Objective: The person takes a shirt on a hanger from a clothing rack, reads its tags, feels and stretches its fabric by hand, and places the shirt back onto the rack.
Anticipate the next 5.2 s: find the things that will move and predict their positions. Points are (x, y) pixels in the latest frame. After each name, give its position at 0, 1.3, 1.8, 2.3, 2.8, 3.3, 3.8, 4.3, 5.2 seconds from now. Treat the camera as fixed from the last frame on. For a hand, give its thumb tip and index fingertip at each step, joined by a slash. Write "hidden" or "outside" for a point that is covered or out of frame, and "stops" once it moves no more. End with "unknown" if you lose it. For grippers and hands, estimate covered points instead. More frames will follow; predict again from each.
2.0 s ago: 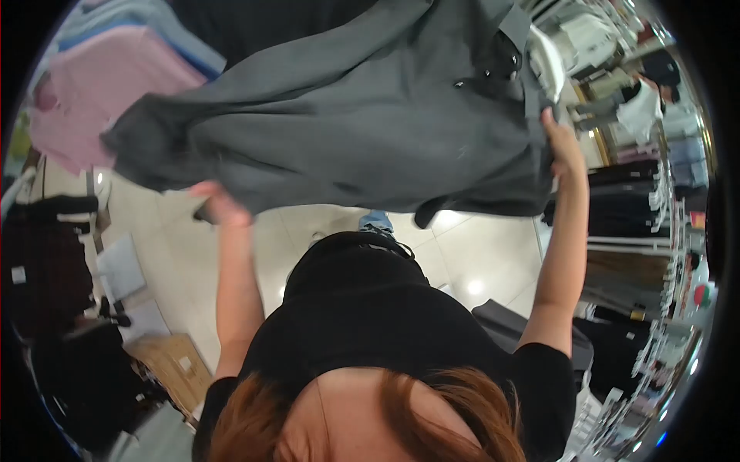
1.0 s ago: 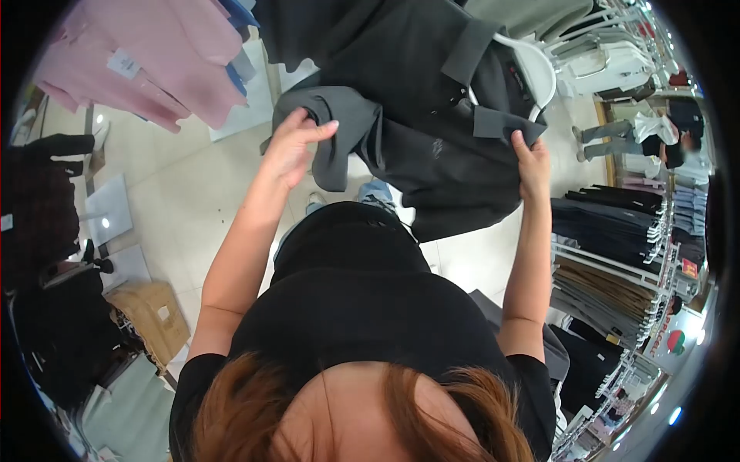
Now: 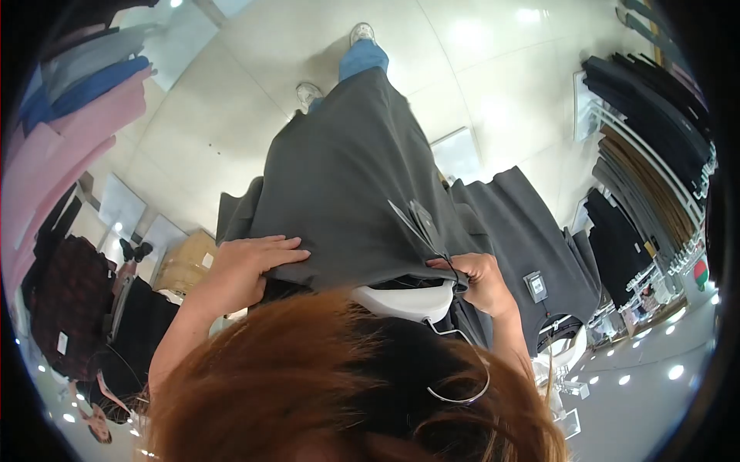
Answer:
dark gray polo shirt on white hanger: (341, 191) (389, 77) (338, 176) (327, 184) (322, 183) (324, 158) (339, 59) (318, 8) hidden
left hand: (256, 276)/(300, 254) (376, 235)/(432, 220) (267, 257)/(293, 230) (267, 263)/(294, 240) (278, 266)/(302, 254) (242, 328)/(249, 281) (431, 405)/(399, 421) unknown
right hand: (446, 283)/(440, 267) (542, 168)/(600, 126) (442, 263)/(437, 249) (441, 269)/(428, 256) (433, 273)/(425, 258) (512, 195)/(485, 143) unknown

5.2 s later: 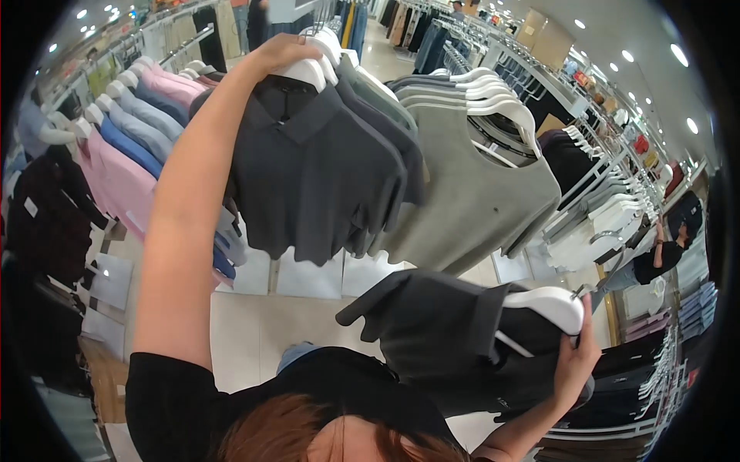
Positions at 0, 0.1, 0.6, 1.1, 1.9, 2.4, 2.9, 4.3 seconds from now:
dark gray polo shirt on white hanger: (457, 341) (471, 328) (474, 203) (388, 160) (391, 166) (391, 166) hidden hidden
bunch of charcoal polo shirts on hangers: (312, 173) (312, 174) (322, 222) (304, 218) (328, 203) (328, 203) (328, 203) hidden
left hand: (318, 54)/(309, 51) (313, 57)/(306, 62) (302, 71)/(287, 85) (304, 64)/(292, 77) (286, 72)/(269, 62) (378, 349)/(375, 344) (405, 322)/(398, 322) (476, 241)/(475, 246)
right hand: (568, 338)/(589, 295) (584, 323)/(606, 278) (468, 98)/(457, 47) (330, 97)/(327, 58) (468, 361)/(473, 348) (624, 416)/(644, 409) (661, 293)/(664, 287) (509, 103)/(505, 98)

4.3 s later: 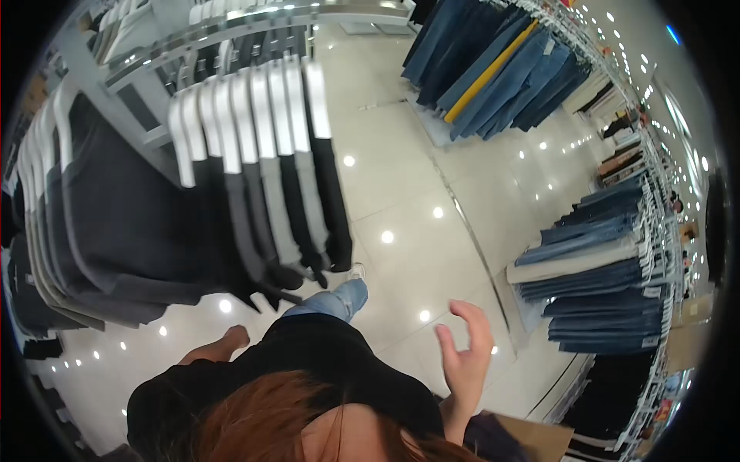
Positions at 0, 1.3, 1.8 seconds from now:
left hand: (245, 340)/(243, 340) (421, 278)/(417, 279) (394, 231)/(392, 236)
right hand: (439, 327)/(455, 306) (456, 139)/(452, 136) (422, 100)/(414, 100)

